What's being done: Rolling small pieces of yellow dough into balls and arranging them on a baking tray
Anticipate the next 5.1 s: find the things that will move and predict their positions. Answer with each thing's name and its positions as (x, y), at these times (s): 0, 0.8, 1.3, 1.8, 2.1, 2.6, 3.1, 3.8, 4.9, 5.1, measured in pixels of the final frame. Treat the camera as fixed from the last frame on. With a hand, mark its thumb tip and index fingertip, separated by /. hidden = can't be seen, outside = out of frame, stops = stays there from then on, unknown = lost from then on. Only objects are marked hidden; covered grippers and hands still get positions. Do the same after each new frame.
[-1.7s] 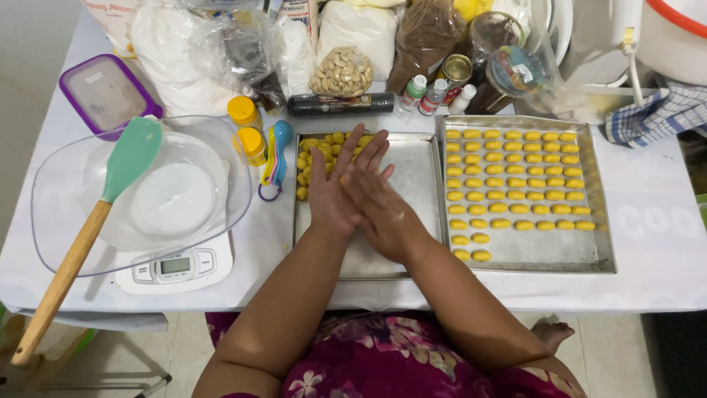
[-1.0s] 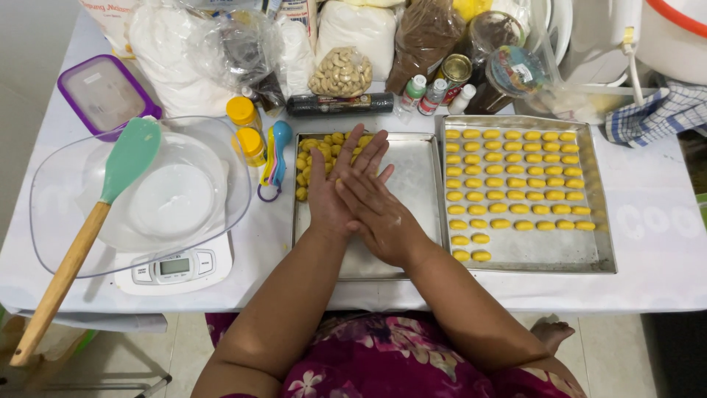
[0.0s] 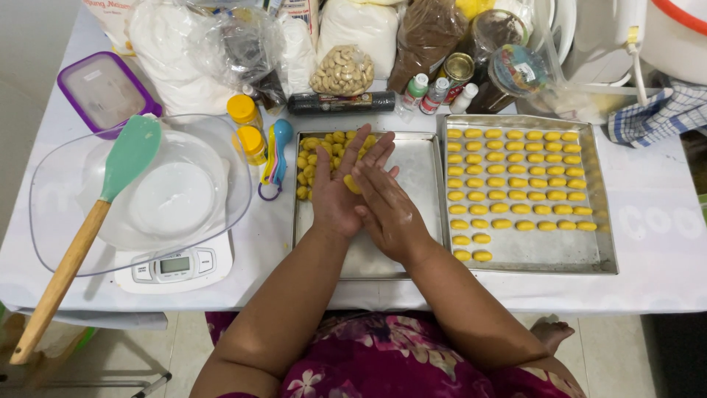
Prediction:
yellow dough piece: (351, 184) (363, 187) (370, 189) (374, 187) (408, 177) (526, 224) (504, 239) stops
left hand: (316, 148)/(365, 126) (327, 147)/(377, 130) (324, 148)/(374, 130) (325, 148)/(373, 129) (323, 146)/(374, 130) (330, 148)/(378, 132) (320, 148)/(365, 129) (296, 161)/(309, 131) (336, 151)/(364, 131) (344, 152)/(390, 140)
right hand: (353, 207)/(351, 170) (362, 197)/(357, 183) (367, 193)/(365, 176) (370, 192)/(366, 176) (406, 186)/(414, 166) (529, 233)/(527, 217) (508, 244)/(499, 236) (374, 191)/(362, 177) (421, 199)/(412, 187) (372, 199)/(364, 178)

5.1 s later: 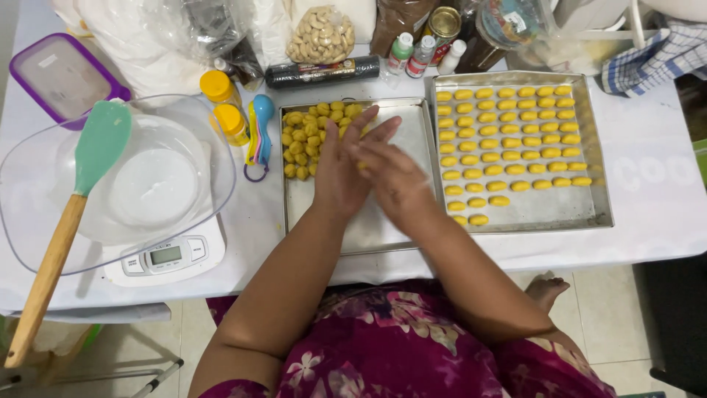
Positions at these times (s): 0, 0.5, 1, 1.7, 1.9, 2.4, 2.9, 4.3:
yellow dough piece: (362, 166) (351, 158) (343, 161) (332, 166) hidden hidden hidden hidden
left hand: (328, 123)/(375, 107) (311, 123)/(364, 101) (284, 127)/(332, 92) (280, 128)/(326, 92) (314, 125)/(368, 104) (283, 129)/(330, 92) (307, 126)/(355, 102) (288, 124)/(333, 96)
right hand: (360, 171)/(351, 150) (348, 173)/(343, 136) (337, 208)/(325, 178) (343, 196)/(333, 163) (337, 196)/(323, 159) (341, 194)/(331, 163) (330, 218)/(315, 183) (338, 209)/(325, 175)

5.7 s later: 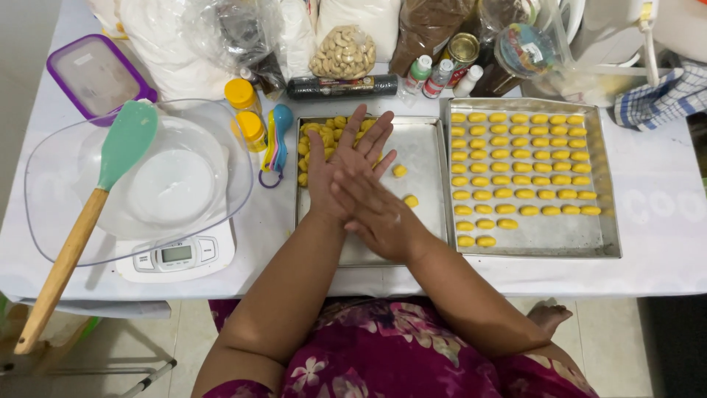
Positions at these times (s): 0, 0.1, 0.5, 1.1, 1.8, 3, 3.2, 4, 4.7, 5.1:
yellow dough piece: hidden (357, 167) (351, 170) (353, 168) (344, 172) (453, 163) (525, 159) (513, 242) stops
left hand: (309, 129)/(364, 106) (310, 132)/(364, 108) (311, 133)/(364, 108) (311, 132)/(364, 109) (309, 134)/(363, 108) (322, 133)/(370, 113) stops
right hand: (338, 227)/(328, 192) (356, 199)/(352, 162) (354, 202)/(351, 163) (356, 196)/(354, 158) (346, 211)/(340, 173) (449, 172)/(457, 152) (520, 169)/(529, 149) (517, 249)/(508, 238) (484, 212)/(475, 203) (406, 208)/(400, 202)

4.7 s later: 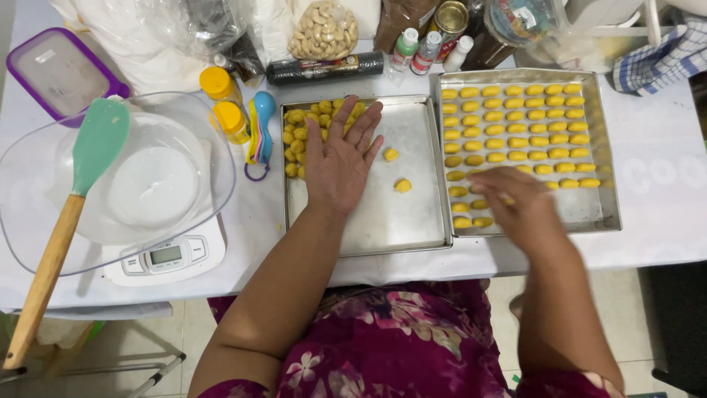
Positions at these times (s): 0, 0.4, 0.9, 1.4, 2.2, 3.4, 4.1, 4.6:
left hand: (306, 118)/(353, 96) (307, 119)/(353, 96) (289, 122)/(339, 90) (300, 123)/(353, 94) (314, 122)/(369, 99) (317, 124)/(372, 102) (300, 122)/(347, 96) (311, 123)/(365, 100)
right hand: (476, 192)/(467, 182) (396, 192)/(390, 186) (339, 203)/(330, 168) (333, 218)/(321, 182) (333, 211)/(323, 180) (336, 215)/(326, 181) (345, 199)/(336, 170) (342, 211)/(331, 176)

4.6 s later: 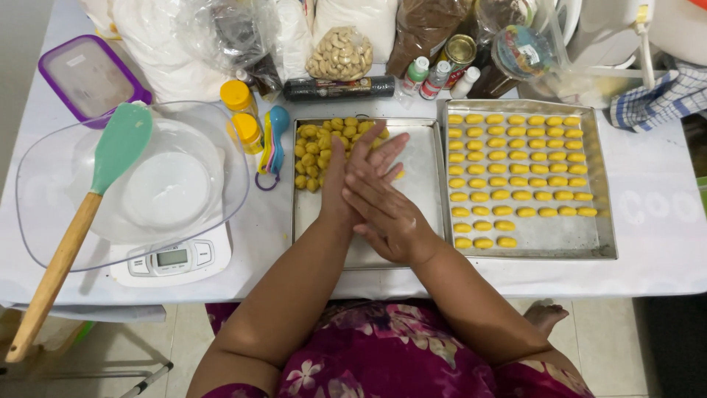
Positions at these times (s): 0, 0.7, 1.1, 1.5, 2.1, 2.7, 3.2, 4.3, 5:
yellow dough piece: hidden (358, 183) (358, 182) (357, 178) (355, 174) (352, 172) (353, 177) (550, 190) (529, 227)
left hand: (327, 138)/(380, 120) (321, 138)/(367, 117) (318, 137)/(364, 118) (319, 135)/(374, 114) (313, 135)/(370, 114) (314, 134)/(368, 112) (313, 134)/(365, 112) (323, 136)/(370, 118) (324, 136)/(367, 119)
right hand: (353, 223)/(344, 189) (365, 204)/(358, 176) (367, 203)/(360, 172) (346, 234)/(335, 201) (360, 204)/(357, 167) (356, 204)/(353, 167) (387, 191)/(381, 156) (551, 196)/(554, 182) (530, 233)/(526, 220)

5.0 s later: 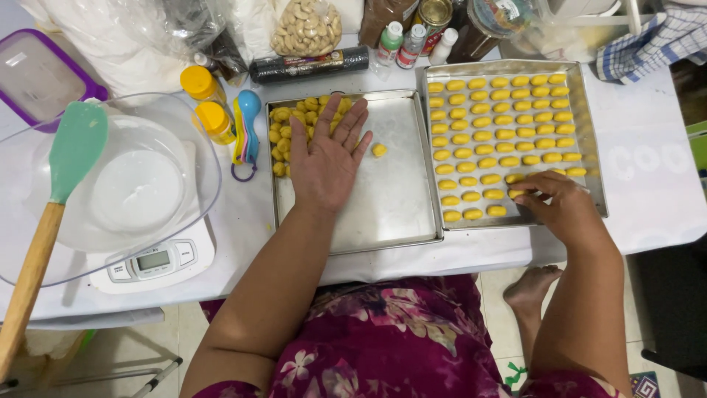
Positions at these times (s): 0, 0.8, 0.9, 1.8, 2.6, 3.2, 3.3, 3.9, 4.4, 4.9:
yellow dough piece: (379, 150) (380, 147) (380, 146) hidden (345, 165) (361, 172) (363, 173) (358, 167) (355, 168) (347, 173)
left hand: (293, 118)/(338, 96) (286, 123)/(314, 94) (290, 121)/(322, 93) (302, 124)/(351, 95) (288, 113)/(353, 84) (337, 127)/(395, 115) (320, 121)/(378, 103) (314, 114)/(383, 96) (316, 115)/(383, 99) (306, 115)/(366, 91)
right hand: (517, 199)/(512, 186) (386, 157)/(375, 150) (383, 148)/(375, 136) (329, 196)/(321, 163) (355, 198)/(345, 153) (359, 204)/(354, 161) (374, 202)/(366, 155) (370, 207)/(364, 159) (368, 210)/(361, 167) (379, 205)/(370, 158)

